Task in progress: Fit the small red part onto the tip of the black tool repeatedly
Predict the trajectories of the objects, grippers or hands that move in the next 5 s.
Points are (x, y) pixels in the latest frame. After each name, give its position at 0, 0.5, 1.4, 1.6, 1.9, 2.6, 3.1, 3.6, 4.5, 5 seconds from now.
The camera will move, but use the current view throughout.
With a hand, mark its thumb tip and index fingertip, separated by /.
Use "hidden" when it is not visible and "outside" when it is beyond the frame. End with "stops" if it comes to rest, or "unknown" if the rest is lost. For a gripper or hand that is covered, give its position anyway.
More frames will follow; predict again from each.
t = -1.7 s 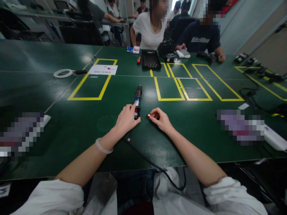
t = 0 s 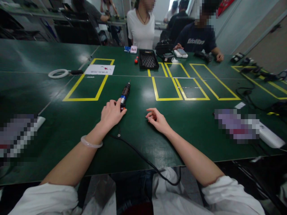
black corded electric screwdriver: (124, 98) (82, 94) (77, 94) (77, 94) (77, 94) (77, 94) (77, 94) (77, 94) (77, 94) (101, 96)
small red part: hidden hidden (79, 100) (109, 99) (144, 119) stops
left hand: (126, 109)/(121, 99) (87, 105)/(77, 97) (82, 101)/(74, 100) (111, 102)/(110, 100) (146, 119)/(144, 118) (146, 119)/(144, 119) (146, 120)/(144, 118) (145, 120)/(144, 117) (84, 107)/(73, 103) (109, 109)/(100, 102)
right hand: (149, 118)/(147, 112) (148, 118)/(146, 112) (147, 119)/(145, 114) (147, 119)/(145, 115) (145, 122)/(143, 115) (144, 121)/(145, 118) stops

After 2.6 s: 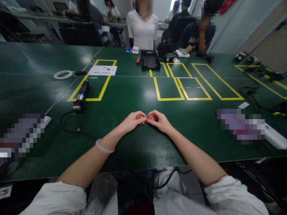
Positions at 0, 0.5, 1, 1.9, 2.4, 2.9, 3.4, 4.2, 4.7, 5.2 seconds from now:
black corded electric screwdriver: (82, 95) (82, 95) (82, 95) (81, 95) (104, 96) (143, 104) (145, 106) (144, 105) (111, 96) (83, 95)
small red part: (147, 119) (147, 118) (147, 118) (147, 119) (146, 118) (149, 116) (147, 117) (145, 117) (110, 106) (89, 105)
left hand: (148, 119)/(146, 119) (148, 120)/(146, 118) (148, 119)/(146, 117) (88, 107)/(78, 103) (112, 108)/(103, 102) (145, 121)/(141, 108) (146, 122)/(144, 109) (146, 118)/(142, 106) (113, 106)/(107, 97) (89, 104)/(79, 98)
right hand: (146, 121)/(148, 117) (147, 121)/(148, 119) (147, 121)/(148, 118) (148, 120)/(148, 117) (148, 120)/(148, 117) (150, 117)/(151, 116) (148, 119)/(149, 117) (150, 118)/(148, 117) stops

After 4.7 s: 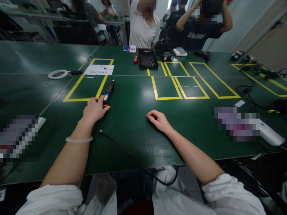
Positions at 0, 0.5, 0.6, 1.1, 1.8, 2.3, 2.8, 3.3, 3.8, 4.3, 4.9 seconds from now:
black corded electric screwdriver: (107, 96) (78, 95) (79, 94) (78, 94) (78, 94) (78, 94) (78, 94) (78, 94) (78, 94) (81, 95) (128, 100)
small red part: (107, 106) (85, 105) (80, 105) (80, 105) (85, 97) (144, 119) (145, 119) (144, 118) (144, 119) (144, 118) (146, 117)
left hand: (110, 106)/(104, 97) (85, 105)/(75, 99) (85, 104)/(75, 98) (84, 106)/(77, 104) (88, 99)/(85, 97) (145, 120)/(144, 120) (145, 121)/(143, 119) (142, 119)/(143, 114) (87, 104)/(72, 100) (92, 107)/(82, 101) (133, 115)/(127, 104)
right hand: (149, 117)/(147, 118) (148, 117)/(146, 118) (148, 117)/(146, 118) (148, 117)/(146, 118) (148, 117)/(146, 118) (144, 123)/(143, 118) (144, 122)/(145, 118) (145, 120)/(145, 116) (145, 121)/(145, 118) (145, 121)/(145, 118) (146, 119)/(149, 117)

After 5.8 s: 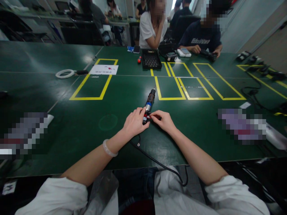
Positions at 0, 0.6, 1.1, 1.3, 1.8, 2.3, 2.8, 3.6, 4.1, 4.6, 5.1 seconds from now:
black corded electric screwdriver: (148, 106) (143, 104) (101, 94) (89, 93) (87, 92) (87, 92) (87, 92) (87, 92) (87, 92) (86, 93) (94, 93)
small red part: (149, 117) (142, 114) (99, 103) (88, 102) (86, 103) (84, 95) (147, 118) stops
left hand: (148, 121)/(146, 108) (143, 116)/(140, 104) (103, 104)/(95, 96) (92, 102)/(84, 96) (89, 103)/(82, 100) (89, 96)/(84, 95) (149, 116)/(147, 115) (150, 120)/(148, 118) (136, 108)/(135, 104) (91, 104)/(81, 101) (103, 105)/(94, 99)
right hand: (152, 117)/(150, 117) (152, 117)/(150, 117) (152, 117)/(150, 117) (151, 117)/(150, 117) (151, 118)/(149, 117) (151, 118)/(149, 118) (148, 122)/(148, 116) stops

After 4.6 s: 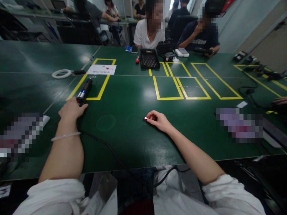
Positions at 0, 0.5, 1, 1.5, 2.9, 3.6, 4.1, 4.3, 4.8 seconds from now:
black corded electric screwdriver: (83, 93) (92, 93) (127, 99) (146, 107) (118, 95) (78, 92) stops
small red part: (146, 119) (146, 119) (146, 116) (146, 117) (116, 105) (79, 101) (75, 98) (95, 94) (146, 120)
left hand: (89, 104)/(78, 102) (101, 105)/(91, 99) (131, 113)/(127, 102) (145, 123)/(146, 110) (119, 106)/(114, 96) (83, 102)/(75, 97) (80, 99)/(73, 99) (98, 97)/(95, 95) (148, 118)/(146, 118)

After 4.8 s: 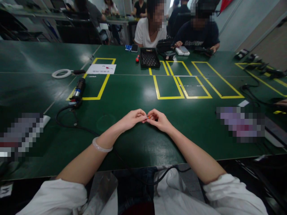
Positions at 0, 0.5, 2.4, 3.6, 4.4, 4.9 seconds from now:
black corded electric screwdriver: (78, 92) (78, 92) (86, 92) (147, 105) (128, 101) (82, 92)
small red part: (146, 119) (147, 118) (145, 118) (148, 117) (127, 112) (81, 101)
left hand: (148, 117)/(146, 117) (148, 118)/(147, 119) (99, 104)/(88, 100) (147, 121)/(146, 108) (129, 113)/(125, 101) (85, 102)/(77, 95)
right hand: (146, 121)/(147, 117) (145, 121)/(148, 118) (146, 120)/(146, 118) (148, 118)/(150, 116) (151, 116)/(151, 115) (151, 116)/(150, 116)

